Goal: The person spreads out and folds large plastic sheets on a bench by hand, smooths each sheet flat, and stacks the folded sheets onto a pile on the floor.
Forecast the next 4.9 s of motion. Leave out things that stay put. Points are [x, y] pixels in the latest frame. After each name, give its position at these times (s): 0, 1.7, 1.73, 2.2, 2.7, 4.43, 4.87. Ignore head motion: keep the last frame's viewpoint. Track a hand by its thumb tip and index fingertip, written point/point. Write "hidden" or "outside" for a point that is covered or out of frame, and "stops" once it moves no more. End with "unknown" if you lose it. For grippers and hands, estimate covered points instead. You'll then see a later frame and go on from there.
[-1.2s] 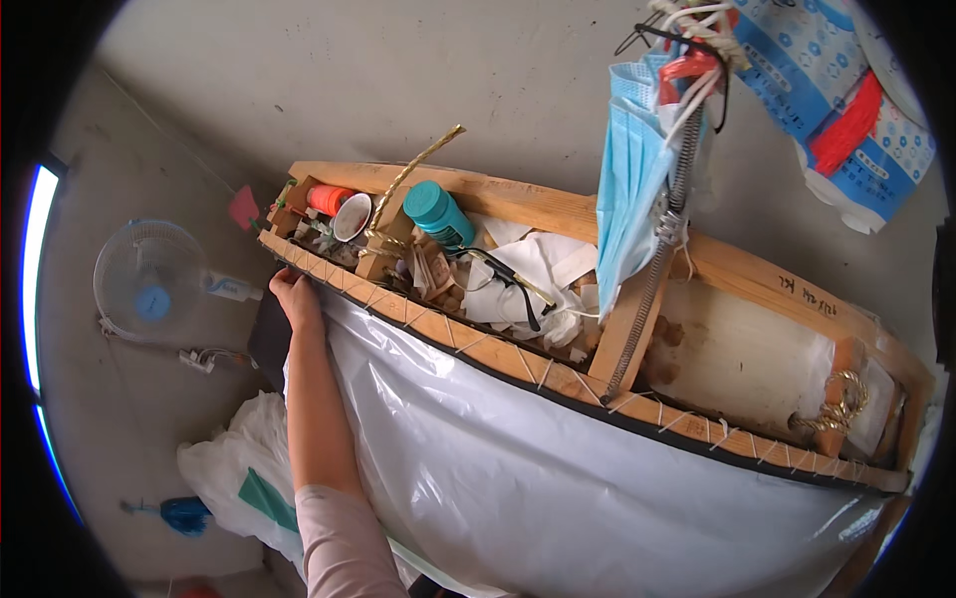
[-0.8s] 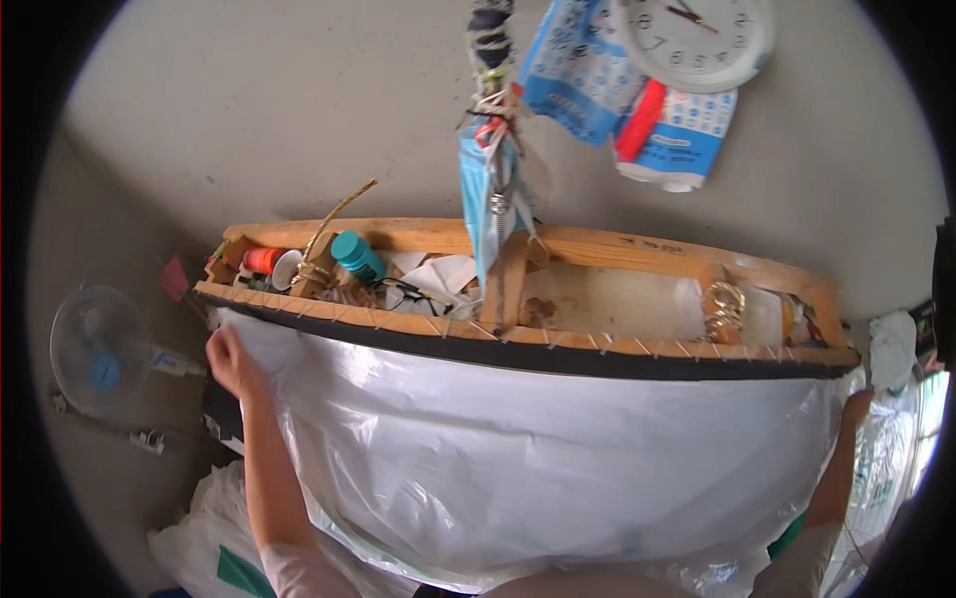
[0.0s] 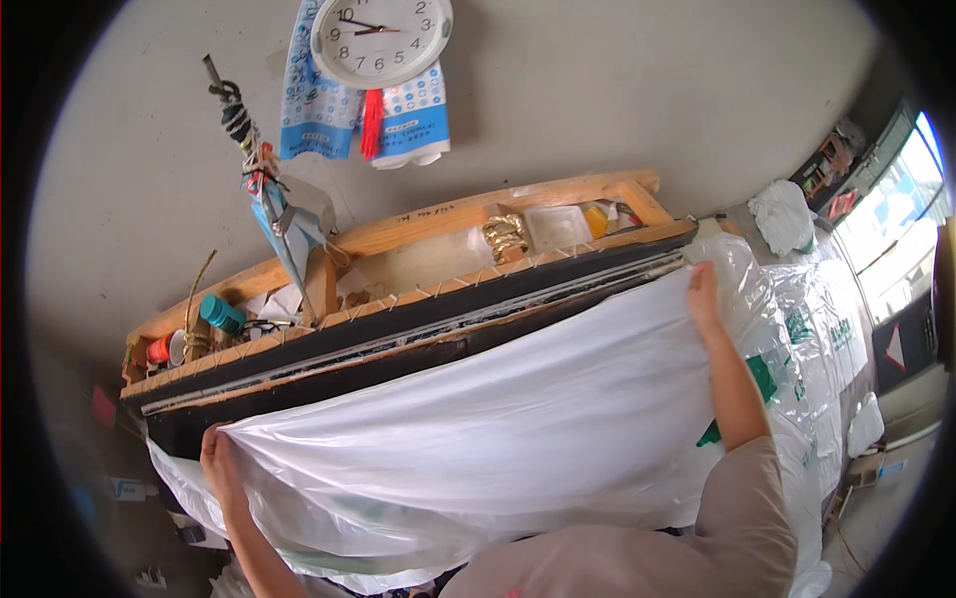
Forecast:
white plastic sheet with small green marks: [485, 441] [524, 470] [525, 461] [548, 459] [479, 509] [467, 447] [511, 373]
left hand: [225, 434]/[225, 423] [428, 523]/[424, 501] [465, 508]/[464, 482] [586, 453]/[606, 418] [246, 596]/[229, 551] [221, 456]/[206, 453] [264, 439]/[220, 414]
right hand: [700, 267]/[703, 266] [622, 414]/[619, 400] [621, 422]/[617, 411] [591, 509]/[592, 493] [628, 426]/[622, 419] [647, 372]/[659, 335] [679, 311]/[690, 294]

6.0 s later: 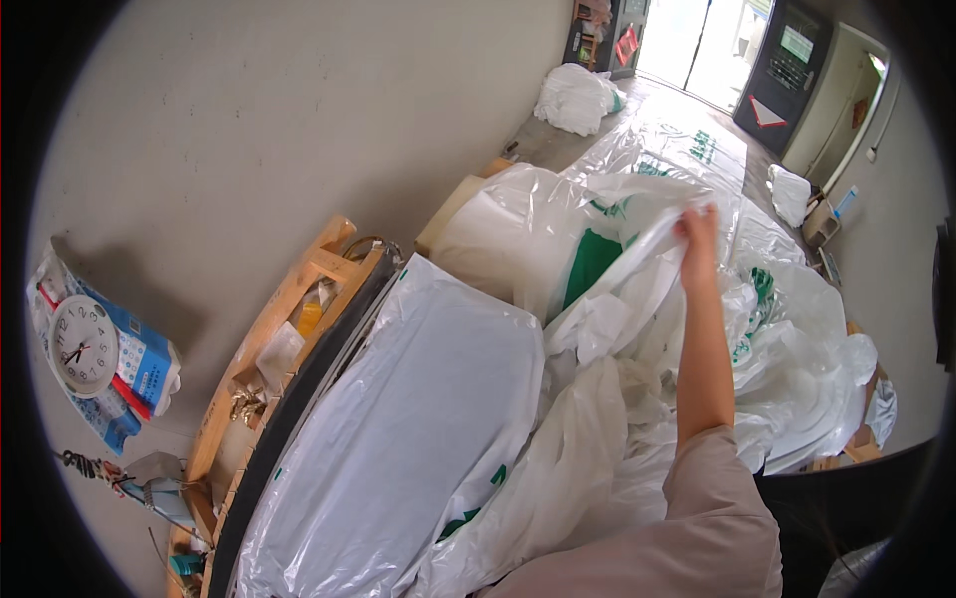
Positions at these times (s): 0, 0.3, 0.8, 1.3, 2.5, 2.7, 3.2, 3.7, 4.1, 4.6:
white plastic sheet with small green marks: [403, 441] [408, 434] [409, 440] [413, 501] [413, 501] [413, 501] hidden hidden hidden hidden
large white plastic sheet with green print: [635, 262] [645, 263] [642, 271] [579, 380] [233, 548] [342, 510] [329, 563] [354, 564] [346, 563] [342, 590]
left hand: outside outside/[275, 597] [305, 597]/[278, 595] [388, 487]/[286, 412] outside outside outside outside [266, 595]/[263, 594] outside
right hand: [690, 209]/[686, 201] [618, 321]/[629, 300] [618, 288]/[607, 270] [355, 425]/[314, 409] [616, 143]/[607, 99] [587, 423]/[561, 396] [402, 453]/[378, 425] [458, 311]/[455, 309] [353, 577]/[314, 573] outside

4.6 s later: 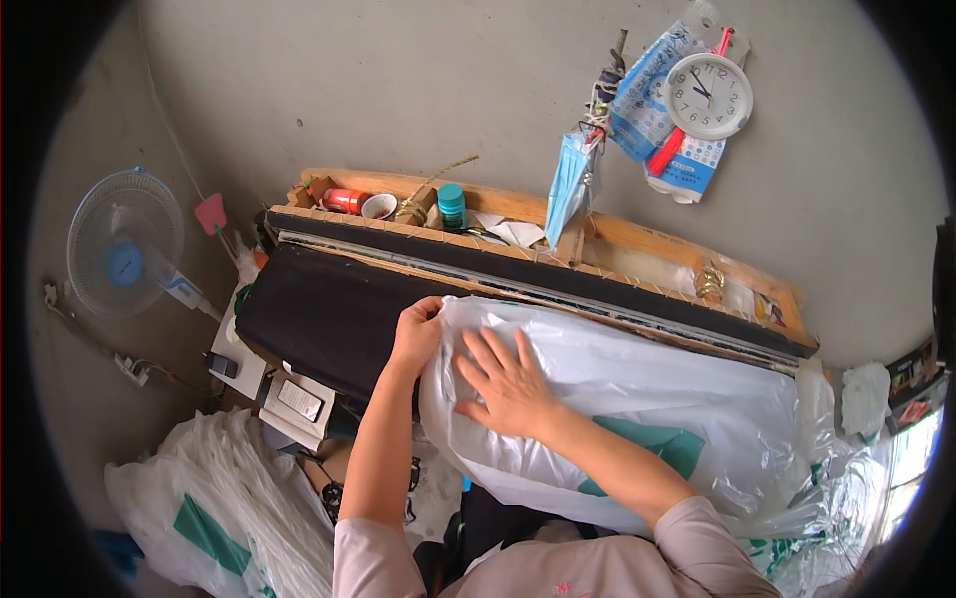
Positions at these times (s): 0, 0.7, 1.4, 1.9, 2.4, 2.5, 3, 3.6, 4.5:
large white plastic sheet with green print: [612, 419] [619, 418] [653, 441] [660, 462] [623, 464] [596, 432] [569, 398] [619, 411] [593, 445]
left hand: [450, 306]/[453, 313] [457, 309]/[450, 306] [349, 292]/[341, 288] [282, 320]/[287, 321] [242, 369]/[237, 363] [263, 337]/[261, 331] [347, 255]/[335, 252] [322, 249]/[323, 252] [554, 394]/[546, 356]
right hand: [470, 400]/[464, 361] [465, 398]/[465, 344] [743, 417]/[759, 400] [757, 412]/[777, 399] [785, 382]/[780, 383] [814, 376]/[810, 377] [806, 376]/[810, 378] [799, 354]/[795, 355] [631, 482]/[616, 483]

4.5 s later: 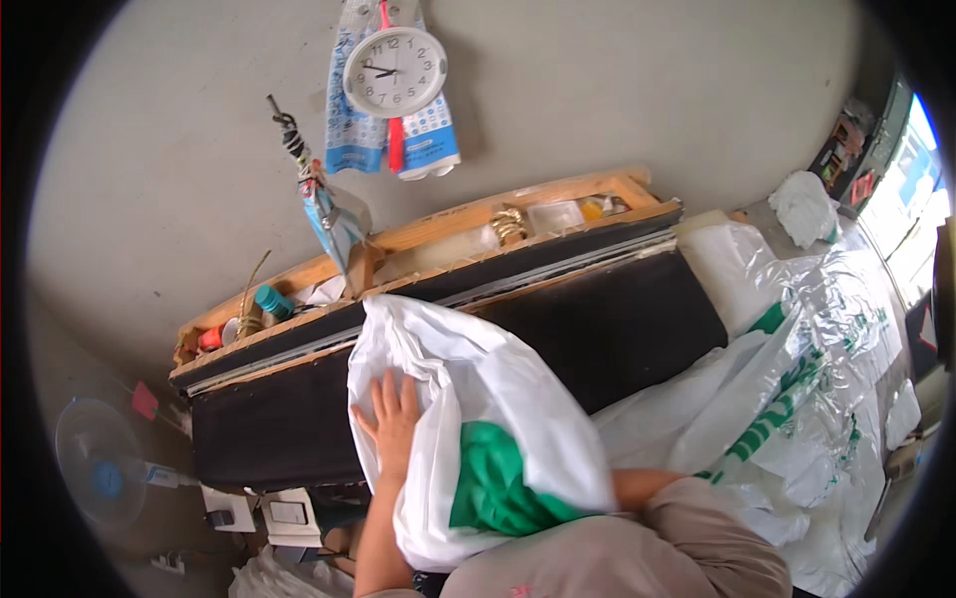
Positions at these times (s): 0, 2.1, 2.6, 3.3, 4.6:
large white plastic sheet with green print: [485, 434] [549, 403] [464, 425] [386, 445] [562, 411]
left hand: [429, 407]/[402, 380] [247, 393]/[247, 395] [239, 412]/[237, 420] [234, 414]/[242, 425] [221, 431]/[220, 435]
right hand: [536, 452]/[534, 456] [696, 257]/[705, 250] [664, 285]/[673, 264] [336, 471]/[349, 480] [691, 380]/[692, 353]

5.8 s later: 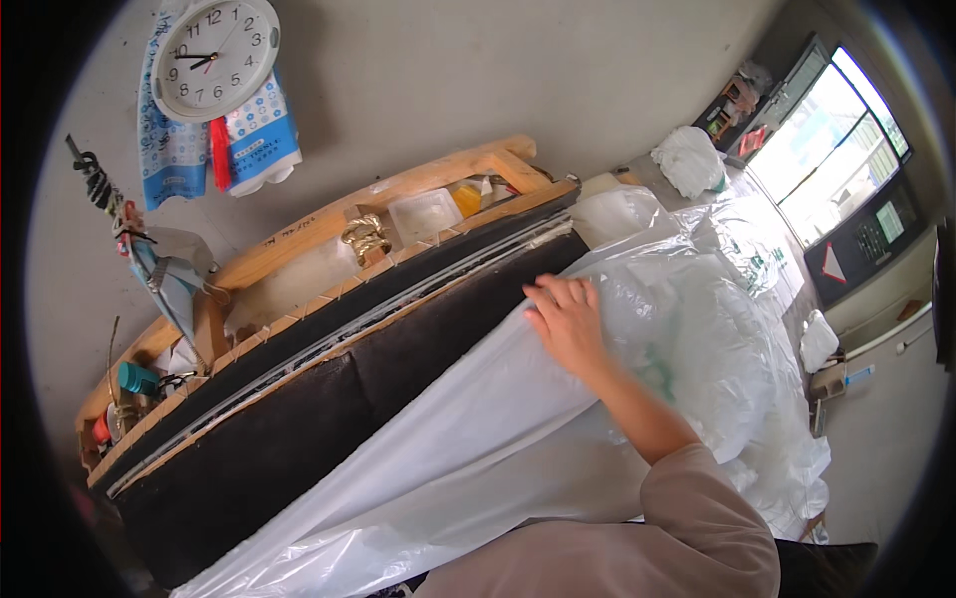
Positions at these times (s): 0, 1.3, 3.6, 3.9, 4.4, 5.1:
large white plastic sheet with green print: [515, 448] [380, 455] [489, 468] [464, 444] [481, 452] [347, 466]
right hand: [529, 320]/[526, 297] [560, 226]/[581, 206] [574, 343]/[582, 314] [546, 330]/[558, 290] [511, 281]/[510, 275] [594, 197]/[584, 197]

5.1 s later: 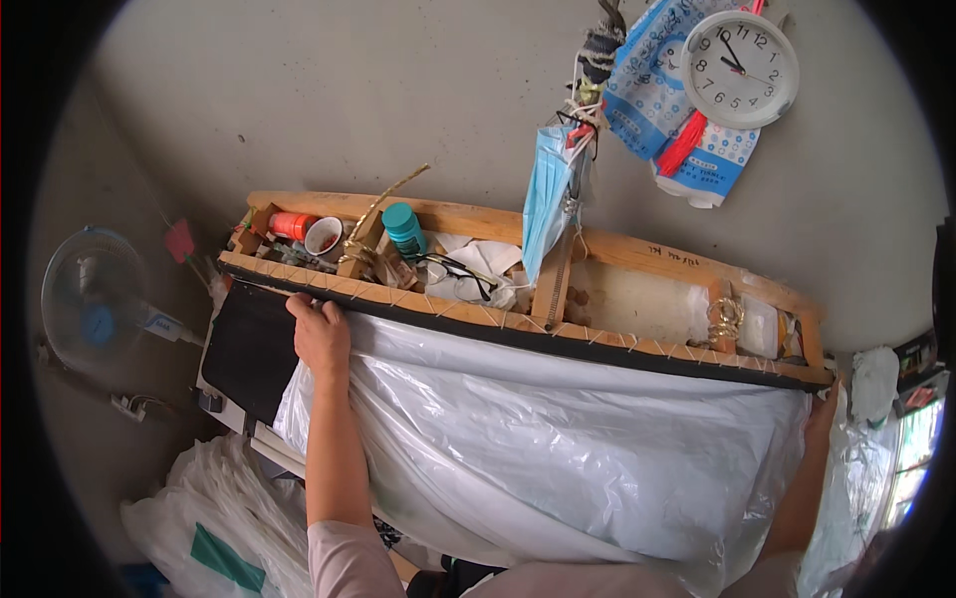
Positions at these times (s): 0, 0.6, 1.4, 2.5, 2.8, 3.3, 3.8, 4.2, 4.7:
large white plastic sheet with green print: [553, 456] [633, 509] [670, 534] [619, 474] [611, 491] [622, 495] [603, 479] [619, 523] [583, 522]
left hand: [319, 304]/[304, 300] [254, 385]/[242, 359] [490, 452]/[485, 451] [275, 365]/[273, 362] [271, 361]/[267, 357] [271, 361]/[270, 358] [260, 369]/[255, 361] [232, 430]/[221, 420] [244, 388]/[249, 372]
right hand: [826, 378]/[818, 371] [790, 398]/[810, 381] [754, 472]/[772, 444] [702, 516]/[727, 489] [744, 497]/[758, 484] [767, 446]/[779, 437] [704, 451]/[730, 419] [706, 460]/[732, 433] [836, 399]/[836, 393]

